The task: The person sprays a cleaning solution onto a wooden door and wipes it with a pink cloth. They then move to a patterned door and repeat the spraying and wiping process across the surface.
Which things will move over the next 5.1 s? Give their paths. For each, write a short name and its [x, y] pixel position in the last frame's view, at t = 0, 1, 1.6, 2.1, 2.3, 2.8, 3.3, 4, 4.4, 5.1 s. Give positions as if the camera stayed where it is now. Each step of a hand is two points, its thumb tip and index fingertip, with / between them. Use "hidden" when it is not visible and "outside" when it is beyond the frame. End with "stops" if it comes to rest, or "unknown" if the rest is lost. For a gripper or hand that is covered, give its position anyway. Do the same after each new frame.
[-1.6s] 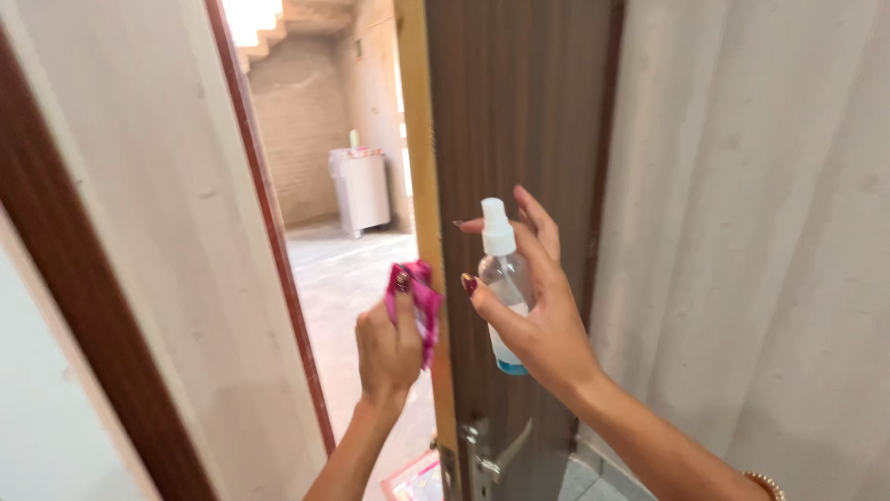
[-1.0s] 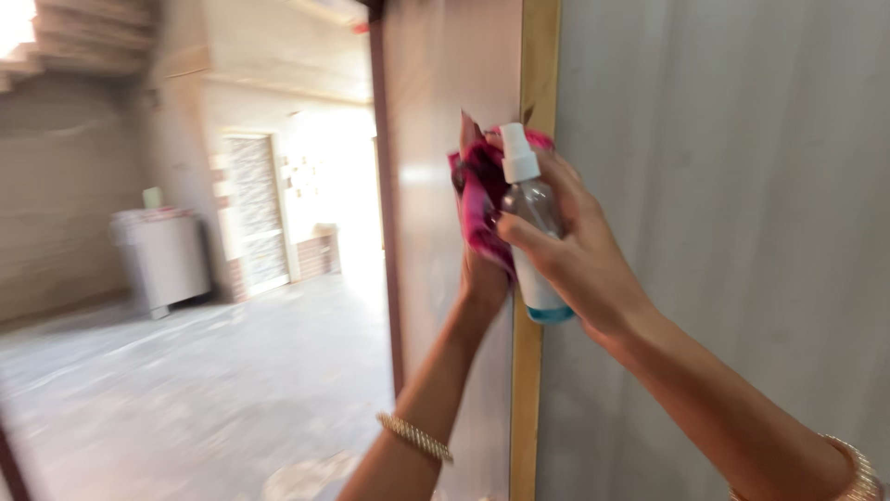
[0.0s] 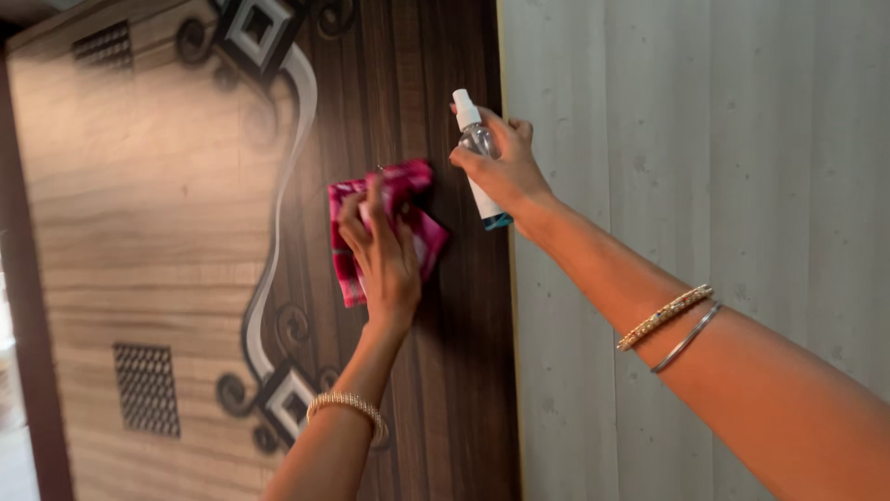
pink plaid cloth: [382, 230] [388, 152] [366, 173] [429, 129] [366, 132] [361, 164] [375, 169] [377, 159] [428, 174] [394, 143]
clear spray bottle: [481, 164] [502, 165] [510, 156] [490, 130] [482, 129] [434, 178] [426, 188] [427, 193] [481, 150] [473, 147]
patterned wooden door: [278, 264] [370, 220] [342, 179] stops
left hand: [402, 228]/[382, 180] [417, 140]/[394, 112] [396, 161]/[368, 132] [465, 128]/[444, 88] [392, 118]/[362, 86] [350, 162]/[352, 137] [363, 164]/[372, 138] [372, 162]/[367, 141] [451, 175]/[444, 143] [425, 143]/[411, 108]
right hand: [456, 159]/[459, 107] [493, 163]/[495, 126] [492, 150]/[492, 121] [482, 115]/[489, 79] [472, 112]/[478, 72] [422, 168]/[415, 131] [412, 183]/[405, 154] [411, 181]/[403, 152] [467, 134]/[469, 100] [465, 144]/[467, 95]

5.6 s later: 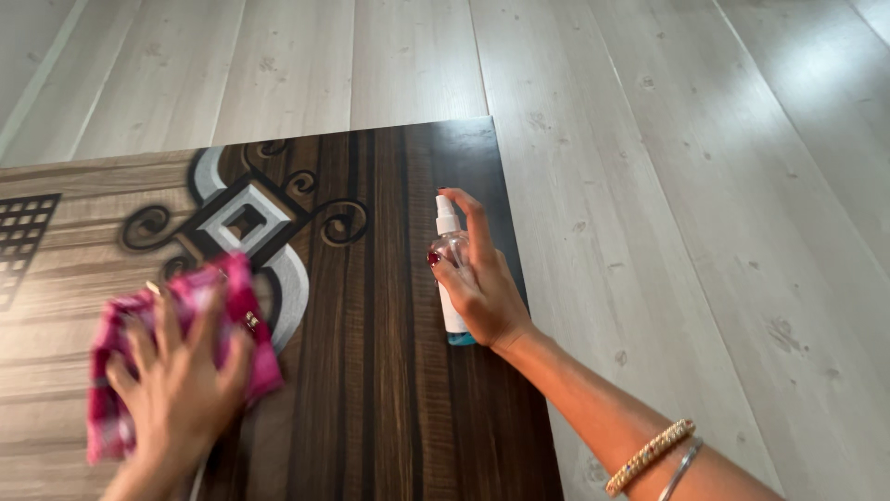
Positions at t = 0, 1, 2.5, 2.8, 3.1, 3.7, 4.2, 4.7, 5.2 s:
pink plaid cloth: [181, 355] [282, 286] [164, 246] [23, 292] outside [76, 465] outside [43, 345] outside
clear spray bottle: [455, 274] [468, 281] [226, 270] [144, 289] [120, 322] [126, 329] [112, 331] [114, 329] [38, 294]
left hand: [241, 337]/[213, 283] [340, 299]/[337, 237] [220, 250]/[203, 199] [89, 293]/[68, 242] outside [138, 477]/[134, 404] outside [99, 346]/[71, 285] [18, 297]/outside
right hand: [437, 264]/[446, 194] [448, 273]/[461, 196] [203, 260]/[230, 192] [119, 280]/[143, 208] [102, 310]/[119, 237] [110, 318]/[141, 252] [97, 324]/[126, 250] [103, 311]/[119, 245] [15, 286]/[30, 210]

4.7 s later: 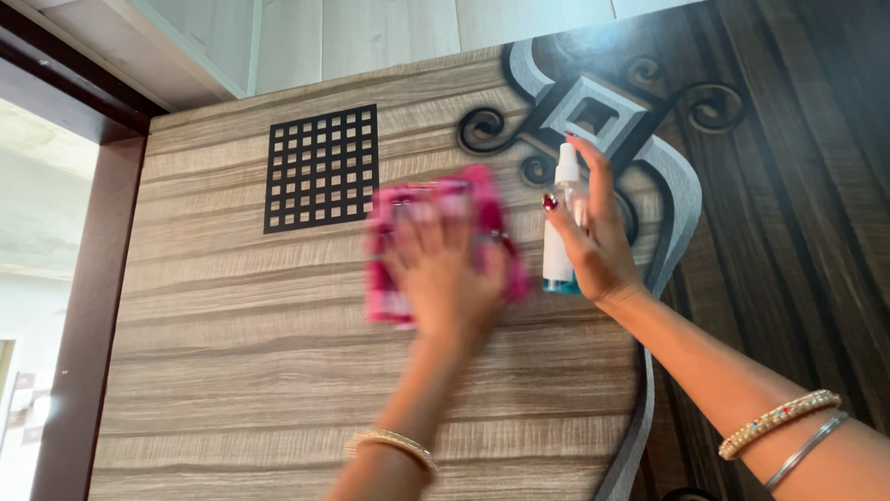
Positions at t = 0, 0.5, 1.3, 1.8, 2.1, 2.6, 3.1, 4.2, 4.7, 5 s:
pink plaid cloth: [442, 248] [343, 204] [446, 190] [235, 227] [287, 313] [215, 170] [253, 331] [488, 443] [374, 402] [145, 460]
clear spray bottle: [565, 223] [493, 192] [475, 142] [488, 171] [393, 179] [342, 158] [336, 207] [436, 466] [433, 464] outside
left hand: [489, 248]/[462, 190] [388, 208]/[359, 157] [517, 206]/[484, 138] [278, 196]/[236, 167] [320, 294]/[278, 258] [257, 162]/[235, 123] [295, 314]/[248, 271] [536, 454]/[477, 406] [428, 425]/[405, 360] [206, 440]/[164, 397]
right hand: [549, 206]/[570, 138] [471, 185]/[483, 107] [457, 144]/[443, 65] [466, 172]/[460, 103] [365, 176]/[363, 108] [312, 162]/[314, 94] [304, 209]/[299, 142] [417, 472]/[389, 387] [416, 466]/[411, 375] outside/[399, 422]

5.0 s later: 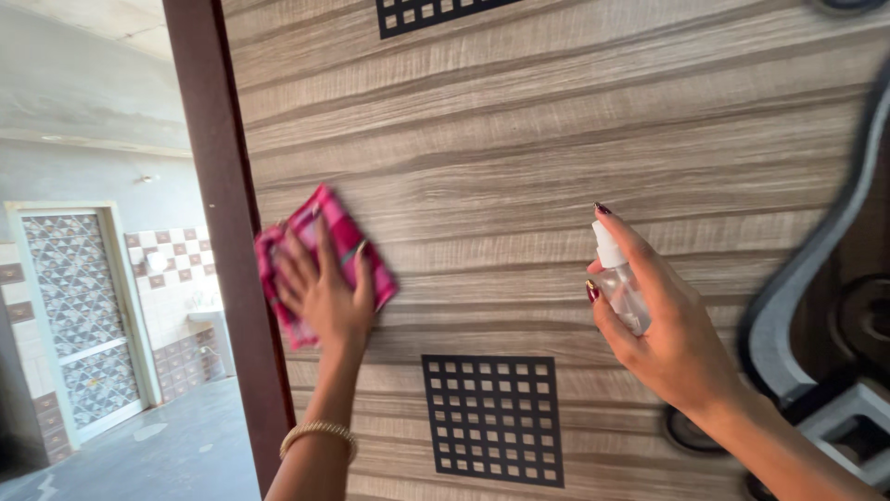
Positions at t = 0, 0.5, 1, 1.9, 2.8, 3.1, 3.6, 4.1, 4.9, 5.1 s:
pink plaid cloth: [323, 267] [668, 381] [704, 128] [836, 285] outside [815, 387] [881, 156] [830, 374] [611, 387] [669, 187]
clear spray bottle: [624, 295] [848, 329] outside [829, 272] [693, 266] [688, 282] [671, 353] [656, 404] [495, 253] [492, 298]
left hand: [367, 252]/[322, 216] [740, 397]/[702, 335] [788, 133]/[732, 53] [830, 285]/[794, 261] [711, 251]/[689, 226] [714, 263]/[678, 244] [703, 346]/[651, 291] [678, 404]/[639, 333] [504, 244]/[484, 184] [512, 287]/[493, 222]
right hand: [591, 298]/[600, 214] [800, 327]/[805, 236] outside [820, 275]/[813, 243] [818, 70]/outside [733, 410]/[732, 343] [758, 222]/[799, 135] [751, 425]/[745, 352] [605, 460]/[547, 411] [604, 281]/[584, 201]

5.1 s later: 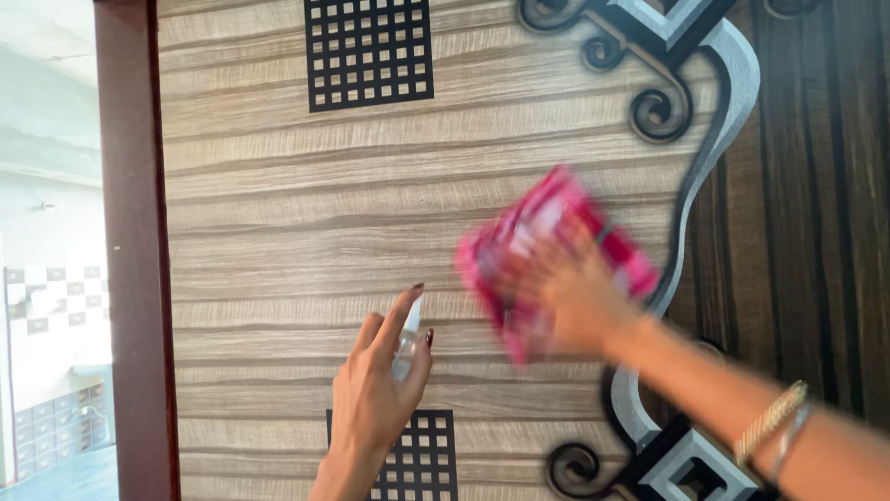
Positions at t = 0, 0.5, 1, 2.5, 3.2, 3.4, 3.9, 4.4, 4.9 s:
pink plaid cloth: [553, 262] [638, 388] outside [537, 341] [395, 461] [362, 375] [413, 407] [519, 100] [392, 308]
clear spray bottle: [405, 355] [544, 347] [638, 375] hidden [299, 418] [264, 362] [278, 303] [295, 306] [276, 282]
left hand: [423, 344]/[409, 284] [553, 339]/[541, 286] [650, 357]/[631, 304] [519, 355]/[515, 290] [305, 410]/[296, 348] [278, 356]/[246, 292] [272, 287]/[244, 246] [281, 286]/[259, 248] [266, 262]/[248, 220]
right hand: [506, 340]/[486, 270] [598, 449]/[568, 388] [876, 228]/outside [563, 277]/[517, 254] outside/[343, 460] [331, 422]/[299, 393] [397, 454]/[357, 411] [454, 126]/[473, 73] [360, 355]/[331, 299]

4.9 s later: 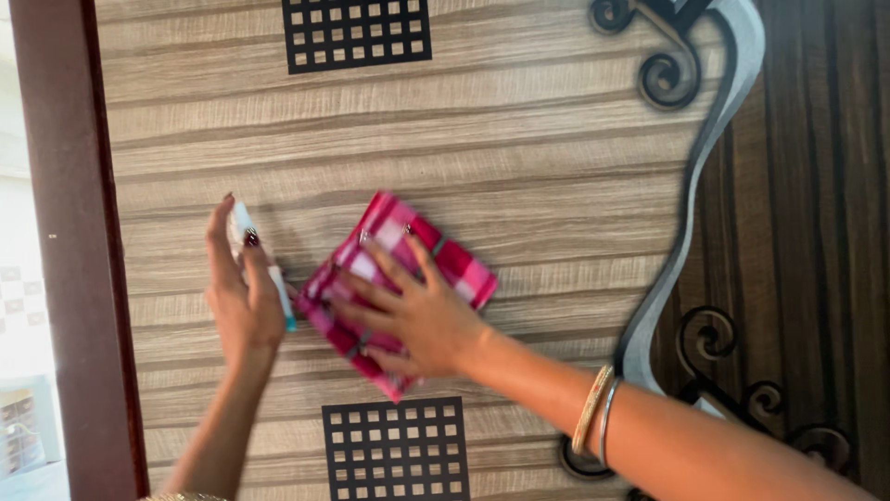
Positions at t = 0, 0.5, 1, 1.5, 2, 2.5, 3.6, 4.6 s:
pink plaid cloth: [396, 292] [486, 54] [295, 249] [382, 438] [772, 200] [764, 229] [554, 133] [533, 220]
clear spray bottle: [263, 267] [238, 233] [196, 248] [293, 310] [528, 262] [504, 257] [360, 219] [405, 235]
left hand: [251, 243]/[227, 196] [224, 204]/[219, 160] [200, 239]/[187, 184] [299, 308]/[290, 256] [534, 264]/[519, 208] [514, 254]/[500, 196] [369, 212]/[355, 164] [412, 237]/[405, 173]
right hand: [363, 345]/[328, 284] [415, 85]/[424, 23] [237, 316]/[224, 254] outside/[324, 459] [697, 234]/[706, 176] [684, 229]/[715, 178] [482, 171]/[492, 109] [467, 256]/[474, 190]

